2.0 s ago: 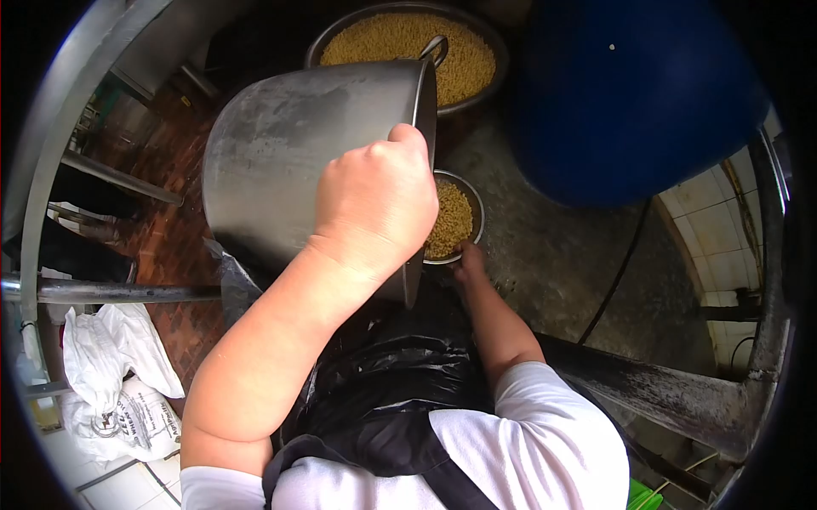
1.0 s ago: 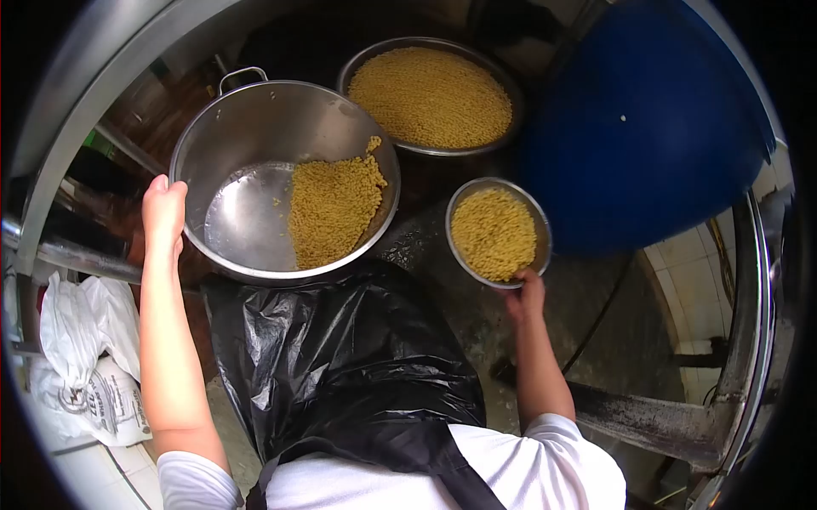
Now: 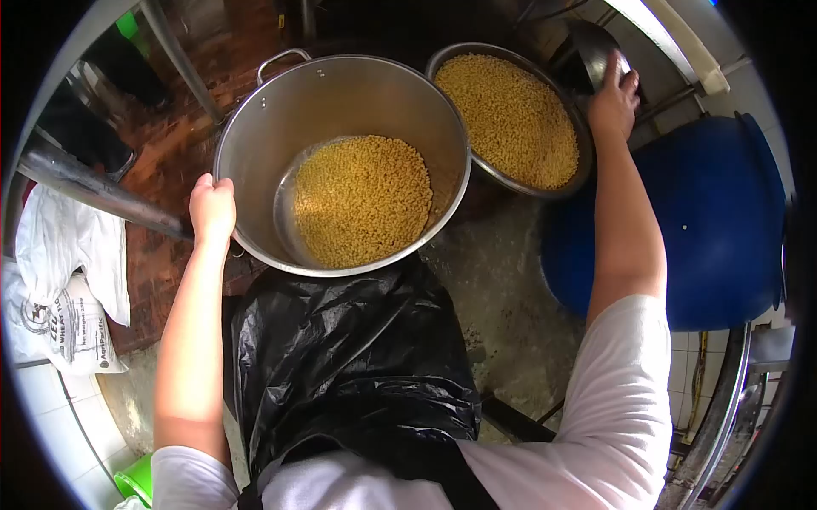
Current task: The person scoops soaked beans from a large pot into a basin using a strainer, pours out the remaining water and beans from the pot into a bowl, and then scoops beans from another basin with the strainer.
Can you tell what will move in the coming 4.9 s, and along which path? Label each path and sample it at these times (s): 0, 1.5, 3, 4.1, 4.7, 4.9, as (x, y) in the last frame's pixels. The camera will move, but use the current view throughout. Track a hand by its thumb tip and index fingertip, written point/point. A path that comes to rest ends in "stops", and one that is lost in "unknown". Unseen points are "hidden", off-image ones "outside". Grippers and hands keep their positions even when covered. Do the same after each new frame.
large steel pot: (342, 166) (411, 233) (399, 202) (435, 196) (477, 254) (480, 267)
small steel strainer bowl: (597, 61) (389, 168) (590, 139) (562, 241) (505, 288) (499, 285)
left hand: (222, 181)/(221, 186) (329, 155)/(325, 145) (321, 132)/(314, 127) (363, 109)/(353, 108) (479, 169)/(471, 163) (558, 206)/(551, 199)
right hand: (604, 94)/(616, 55) (434, 203)/(409, 157) (609, 176)/(614, 154) (567, 273)/(591, 261) (504, 317)/(519, 290) (498, 312)/(516, 285)

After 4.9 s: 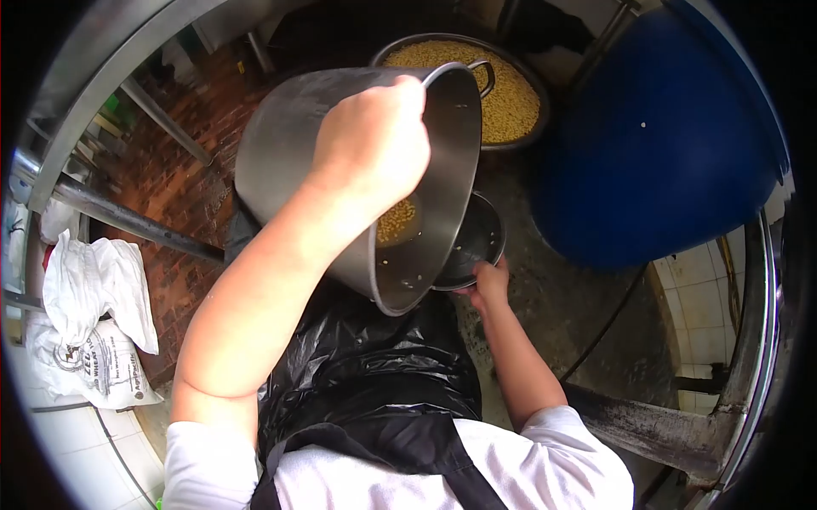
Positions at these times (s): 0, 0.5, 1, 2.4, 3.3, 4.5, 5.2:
large steel pot: (357, 185) (346, 103) (338, 89) (297, 142) (276, 149) (653, 187) (523, 131)
small steel strainer bowl: (470, 241) (424, 207) hidden (377, 218) (378, 212) hidden hidden
left hand: (408, 113)/(401, 111) (475, 46)/(470, 45) (371, 177)/(367, 181) (257, 164)/(253, 160) (237, 128)/(239, 120) (448, 359)/(450, 368) (427, 365)/(406, 381)
right hand: (474, 267)/(491, 238) (427, 228)/(437, 206) (401, 196)/(418, 180) (394, 230)/(404, 208) (393, 222)/(398, 200) (552, 255)/(570, 236) (523, 288)/(538, 264)

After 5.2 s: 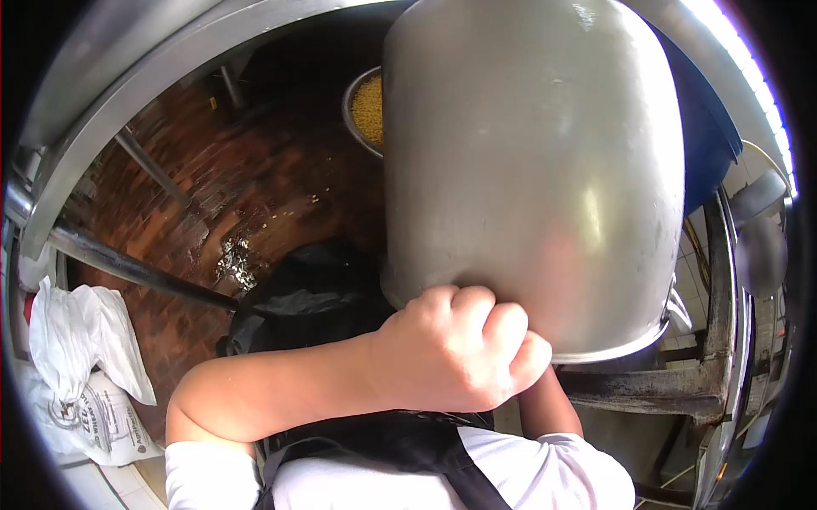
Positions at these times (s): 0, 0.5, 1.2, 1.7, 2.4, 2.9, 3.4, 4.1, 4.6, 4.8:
large steel pot: (534, 178) (405, 187) (301, 209) (268, 192) (262, 186) (264, 186) (269, 184) (268, 187) (278, 195) (278, 194)
small steel strainer bowl: hidden (451, 316) (444, 265) (478, 248) (454, 54) (491, 83) (449, 91) stops
wide steel basin of beans: (368, 111) (368, 111) (368, 111) (368, 111) (368, 111) (368, 111) (368, 111) (413, 134) (416, 138) (420, 139)
left hand: (484, 347)/(481, 357) (327, 208)/(320, 220) (204, 226)/(199, 226) (190, 212)/(181, 217) (307, 242)/(283, 248) (308, 241)/(284, 248) (313, 242)/(286, 247) (307, 241)/(284, 248) (289, 283)/(264, 280) (291, 275)/(264, 274)
right hand: (511, 291)/(520, 269) (473, 320)/(471, 300) (473, 296)/(473, 281) (501, 284)/(505, 265) (475, 66)/(480, 34) (507, 102)/(535, 89) (473, 111)/(474, 117) (419, 182)/(417, 178) (418, 195)/(421, 189) (448, 170)/(453, 165)

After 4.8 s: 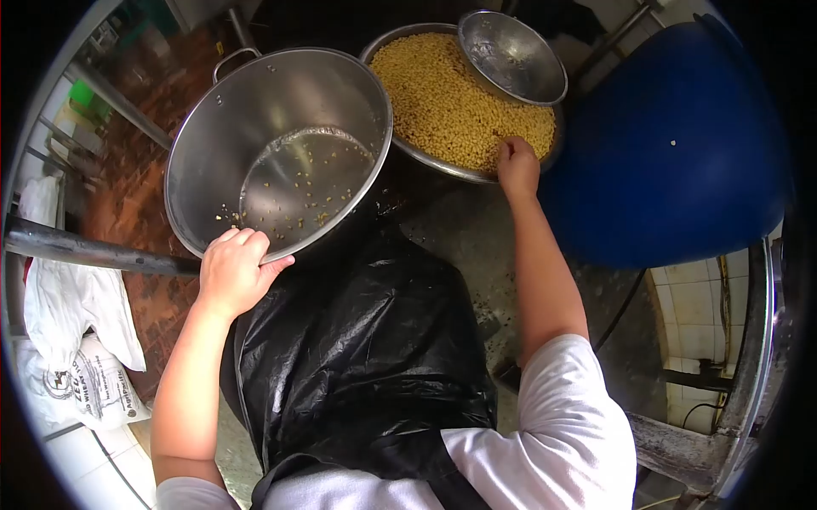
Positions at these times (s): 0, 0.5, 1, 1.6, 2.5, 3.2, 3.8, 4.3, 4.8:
large steel pot: (280, 156) (276, 156) (276, 158) (274, 161) (272, 160) (249, 157) (262, 145) (249, 158) (249, 158)
left hand: (290, 263)/(256, 259) (288, 263)/(256, 257) (286, 262)/(256, 258) (288, 261)/(252, 259) (286, 261)/(254, 258) (296, 279)/(263, 279) (295, 268)/(265, 261) (330, 411)/(329, 411) (207, 437)/(175, 403)
right hand: (499, 145)/(504, 139) (494, 135)/(498, 127) (491, 138)/(493, 135) (478, 130)/(477, 128) (496, 140)/(497, 130) (301, 233)/(321, 232) (303, 219)/(325, 219) (381, 384)/(385, 381) (477, 407)/(493, 335)

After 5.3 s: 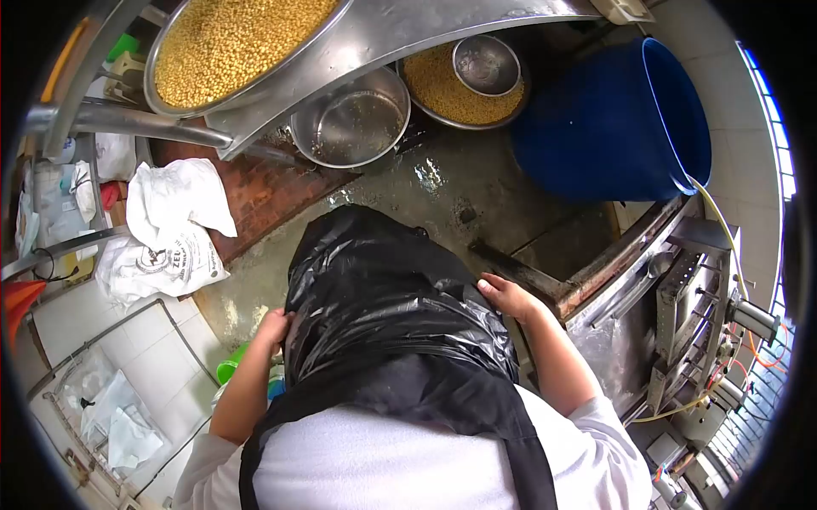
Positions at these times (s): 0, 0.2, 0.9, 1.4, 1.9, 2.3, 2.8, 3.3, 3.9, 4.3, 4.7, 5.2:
small steel strainer bowl: (486, 65) (486, 65) (486, 65) (486, 65) (486, 65) (486, 65) (486, 65) (486, 65) (486, 65) (492, 69) (441, 93) (351, 134)
left hand: (294, 313)/(298, 315) (278, 331)/(278, 335) (290, 318)/(288, 319) (272, 319)/(277, 315) (238, 321)/(234, 320) (274, 272)/(281, 280) (266, 293)/(265, 297) (290, 75)/(270, 57) (300, 65)/(292, 31) (294, 69)/(289, 29) (295, 63)/(291, 28) (299, 62)/(296, 31)
right hand: (478, 284)/(484, 277) (489, 294)/(492, 289) (472, 292)/(479, 285) (466, 324)/(468, 320) (457, 320)/(466, 308) (472, 293)/(479, 285) (481, 302)/(485, 306) (467, 237)/(477, 236) (477, 108)/(476, 113) (485, 85)/(487, 87) (466, 113)/(462, 117) (379, 138)/(384, 147)

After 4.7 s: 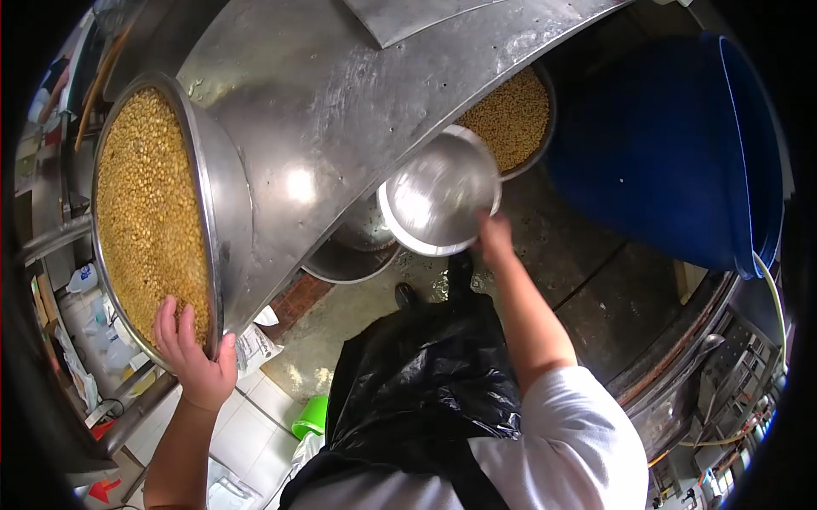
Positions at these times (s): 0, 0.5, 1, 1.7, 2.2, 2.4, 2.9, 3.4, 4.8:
small steel strainer bowl: (439, 190) (348, 254) (384, 246) (524, 290) (529, 318) (541, 347) (584, 371) (579, 346) (165, 234)
wide steel basin of beans: (160, 219) (160, 219) (160, 219) (160, 219) (160, 219) (171, 235) (159, 231) (183, 243) (213, 294)
left hand: (223, 336)/(186, 306) (225, 338)/(192, 308) (219, 338)/(187, 311) (223, 350)/(200, 351) (230, 231)/(193, 211) (227, 223)/(202, 206) (217, 277)/(220, 255) (256, 382)/(254, 373) (157, 386)/(167, 395)
right hand: (478, 208)/(475, 210) (382, 246)/(392, 247) (423, 228)/(430, 225) (560, 319)/(564, 296) (562, 350)/(570, 331) (568, 374)/(576, 354) (590, 390)/(599, 376) (594, 372)/(603, 352) (120, 212)/(121, 170)

